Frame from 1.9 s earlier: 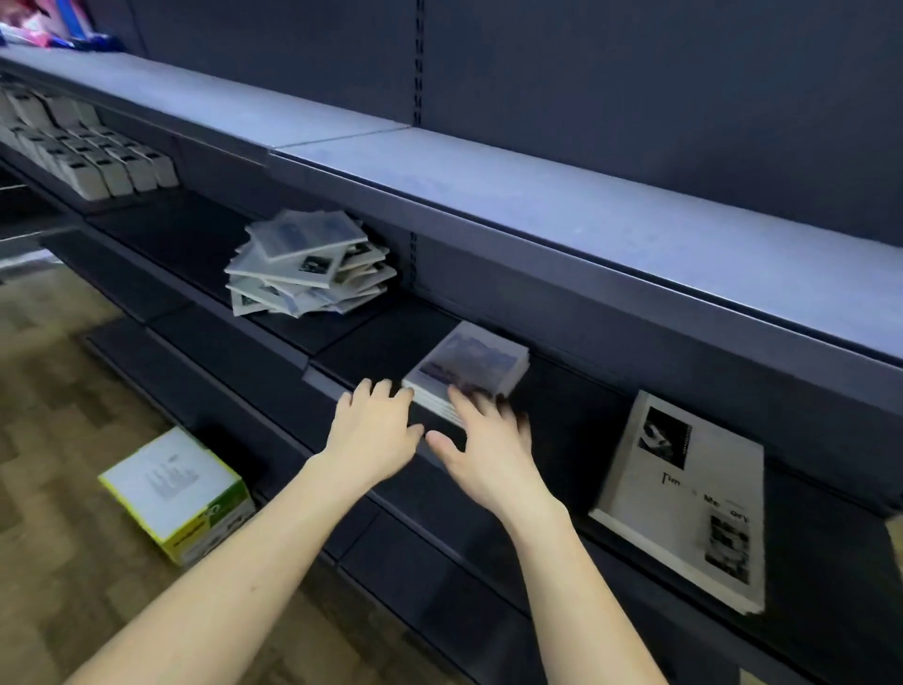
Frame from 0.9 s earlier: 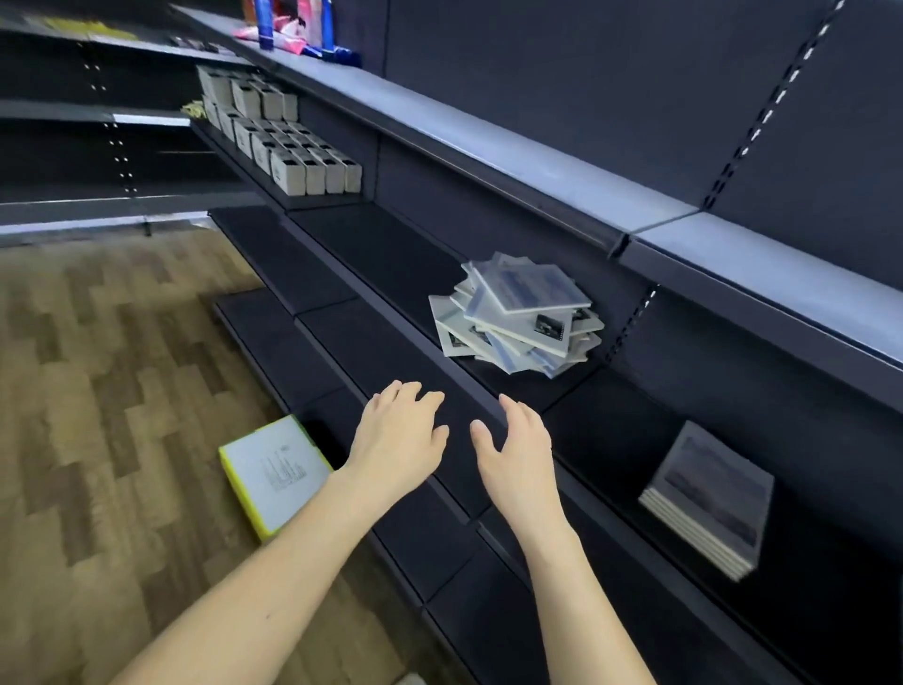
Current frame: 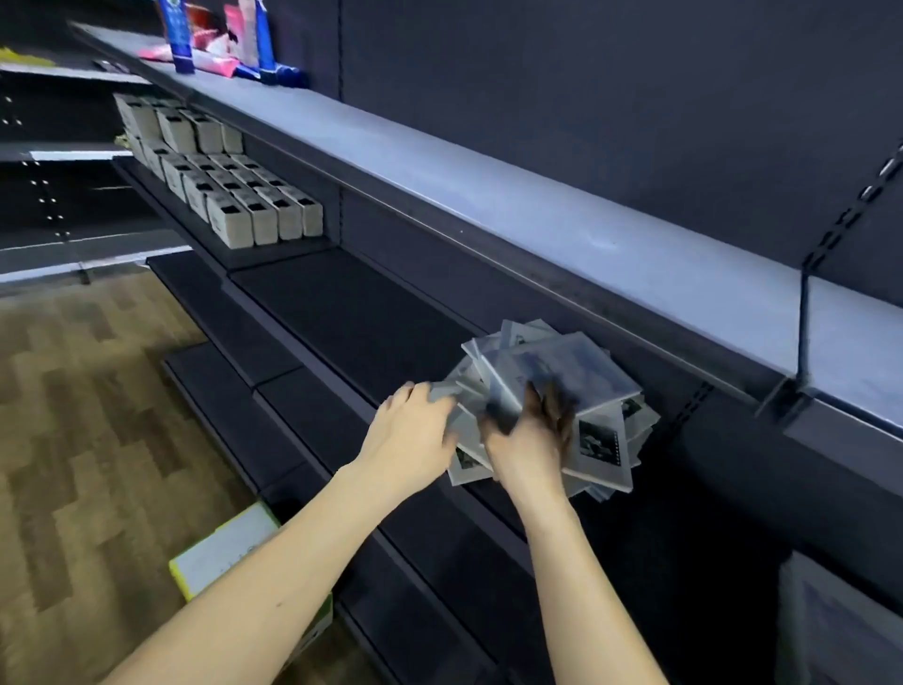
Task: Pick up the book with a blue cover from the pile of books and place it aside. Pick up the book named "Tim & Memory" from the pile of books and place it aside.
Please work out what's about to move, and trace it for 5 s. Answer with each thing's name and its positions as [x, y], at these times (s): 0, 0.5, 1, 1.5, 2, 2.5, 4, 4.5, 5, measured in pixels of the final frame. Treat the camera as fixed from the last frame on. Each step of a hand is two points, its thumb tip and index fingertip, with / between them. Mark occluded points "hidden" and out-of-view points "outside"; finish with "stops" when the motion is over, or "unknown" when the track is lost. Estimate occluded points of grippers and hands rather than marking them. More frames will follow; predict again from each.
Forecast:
small blue sky-cover book: [557, 376] [547, 373] [536, 391] [539, 420] [577, 466] [741, 631] outside outside [849, 671]
left hand: [452, 426]/[457, 393] [473, 372]/[483, 341] [488, 372]/[495, 354] [484, 392]/[496, 376] [505, 414]/[518, 390] [621, 529]/[646, 484] outside/[834, 647] [803, 639]/[790, 589] [832, 667]/[812, 615]
right hand: [481, 409]/[535, 376] [484, 415]/[521, 388] [527, 452]/[531, 436] [519, 441]/[536, 454] [579, 512]/[579, 501] outside outside outside outside

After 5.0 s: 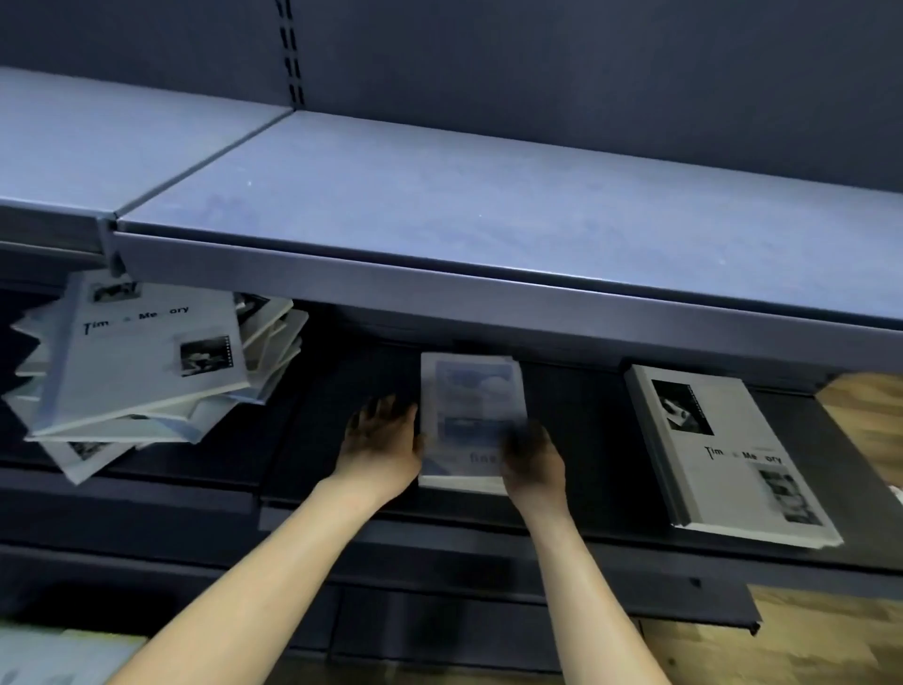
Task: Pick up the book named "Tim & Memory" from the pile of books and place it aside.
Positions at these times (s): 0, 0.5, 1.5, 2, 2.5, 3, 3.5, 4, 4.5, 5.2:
Time & Memory book with two small photos: [141, 346] [141, 346] [141, 346] [164, 333] [184, 346] [188, 362] [257, 406] [420, 539] outside outside
left hand: [423, 426]/[419, 397] [371, 437]/[352, 393] [13, 424]/outside [13, 403]/[5, 367] [21, 390]/[27, 358] [6, 407]/[39, 364] [90, 412]/[128, 370] [274, 493]/[301, 438] outside/[448, 666] outside/[670, 657]
right hand: [508, 433]/[513, 429] [414, 417]/[444, 384] [84, 382]/[132, 344] [149, 368]/[204, 328] [181, 369]/[240, 357] [220, 390]/[224, 363] [295, 451]/[291, 431] [471, 651]/[467, 601] outside outside

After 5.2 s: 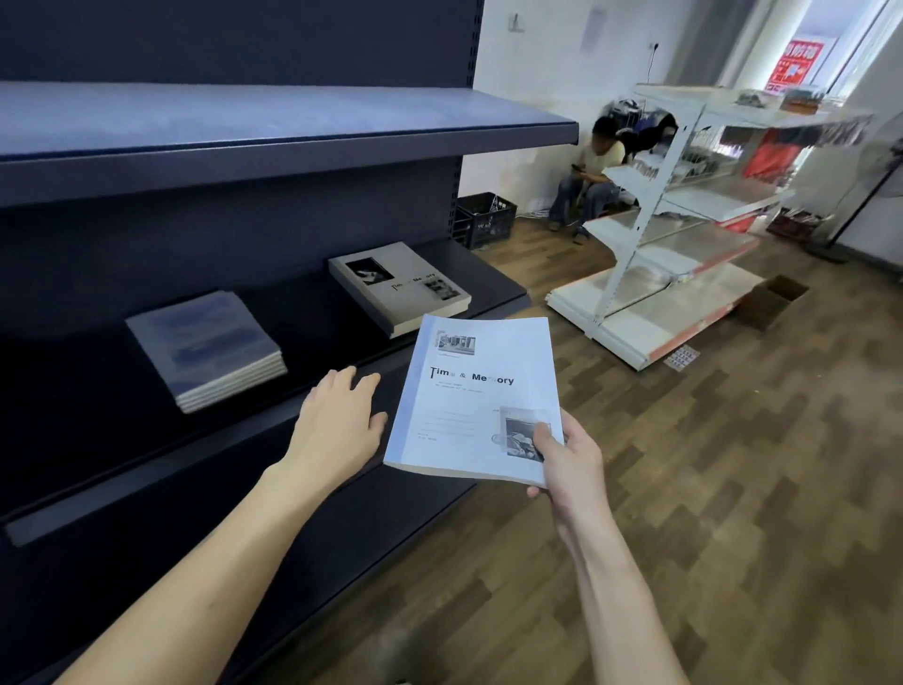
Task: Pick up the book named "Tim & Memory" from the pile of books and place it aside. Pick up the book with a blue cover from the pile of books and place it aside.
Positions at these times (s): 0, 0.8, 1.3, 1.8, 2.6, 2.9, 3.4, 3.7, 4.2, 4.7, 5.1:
Time & Memory book with two small photos: [477, 398] [453, 318] [438, 305] [420, 285] [398, 283] stops
left hand: [381, 408]/[371, 367] [388, 333]/[371, 309] [401, 329]/[376, 312] [397, 317]/[371, 302] [389, 306]/[366, 292] [397, 310]/[376, 298] [393, 359]/[362, 344] [369, 408]/[329, 398] [257, 521]/[194, 514] outside outside
right hand: [535, 428]/[527, 403] [500, 319]/[489, 310] [482, 284]/[480, 278] [458, 313]/[456, 276] [440, 305]/[441, 276] [442, 304]/[444, 279] [426, 330]/[415, 309] [402, 357]/[382, 333] [296, 423]/[268, 390] [4, 614]/outside outside

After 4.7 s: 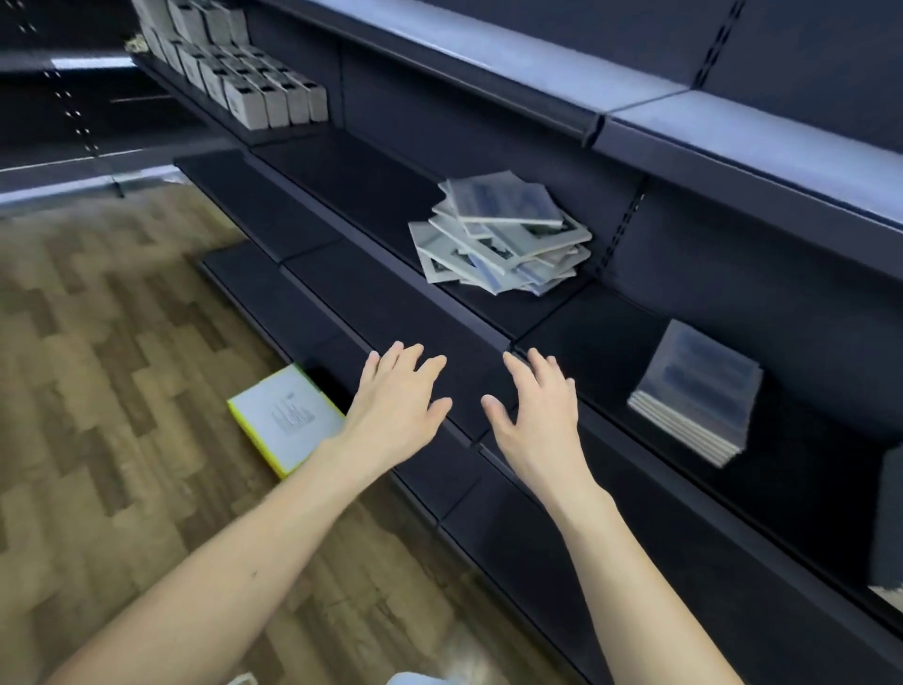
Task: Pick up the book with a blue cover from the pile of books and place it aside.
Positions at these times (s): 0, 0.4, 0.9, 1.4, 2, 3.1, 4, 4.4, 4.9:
small blue sky-cover book: [504, 199] [504, 199] [504, 199] [505, 205] [505, 224] [526, 256] [666, 429] [694, 492] [693, 444]
left hand: [448, 392]/[441, 346] [429, 309]/[424, 272] [423, 229]/[422, 205] [436, 205]/[446, 186] [448, 210]/[458, 199] [455, 227]/[479, 211] [557, 363]/[591, 345] [579, 443]/[616, 421] [598, 415]/[622, 391]
right hand: [490, 392]/[509, 349] [442, 309]/[461, 274] [443, 237]/[460, 210] [450, 228]/[485, 201] [485, 254]/[508, 238] [501, 271]/[508, 266] [625, 458]/[643, 448] [670, 543]/[687, 525] [691, 493]/[698, 469]

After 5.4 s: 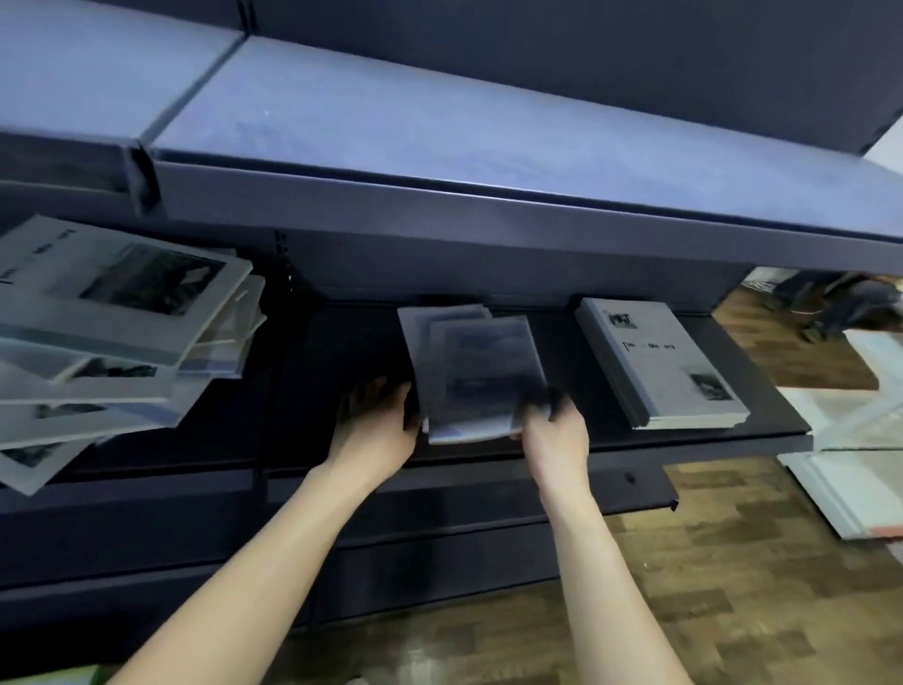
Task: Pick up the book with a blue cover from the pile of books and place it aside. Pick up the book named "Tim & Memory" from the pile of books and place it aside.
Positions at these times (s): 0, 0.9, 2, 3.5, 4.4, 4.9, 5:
small blue sky-cover book: [485, 377] [462, 357] stops
Time & Memory book with large sea photo: [110, 285] [110, 285] [110, 285] [95, 280] outside [32, 367] [18, 374]
left hand: [415, 407]/[410, 376] [422, 395]/[408, 368] [179, 521]/[124, 468] outside outside outside outside
right hand: [530, 402]/[528, 389] [485, 393]/[510, 365] [211, 506]/[219, 428] [151, 354]/[139, 284] outside [35, 412]/[141, 396] [10, 430]/[76, 427]

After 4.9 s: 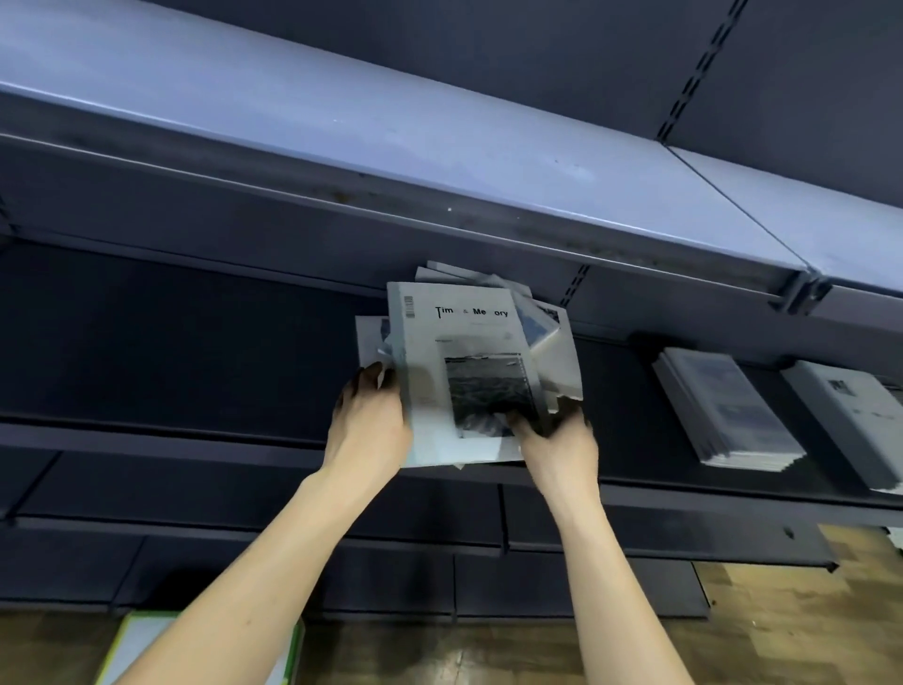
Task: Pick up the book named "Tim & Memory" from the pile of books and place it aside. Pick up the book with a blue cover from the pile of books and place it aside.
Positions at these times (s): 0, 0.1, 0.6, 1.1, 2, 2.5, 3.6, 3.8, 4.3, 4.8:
Time & Memory book with large sea photo: [463, 373] [475, 379] [532, 398] [698, 473] outside outside outside outside outside outside
left hand: [389, 406]/[397, 365] [389, 403]/[406, 360] [443, 388]/[453, 361] [577, 449]/[589, 408] [877, 610]/[895, 556] outside [898, 499]/[883, 466] [902, 493]/[884, 462] [902, 468]/[880, 440] outside/[894, 452]
right hand: [510, 411]/[548, 407] [509, 423]/[528, 425] [576, 446]/[571, 435] [741, 537]/[731, 525] outside outside outside outside outside outside

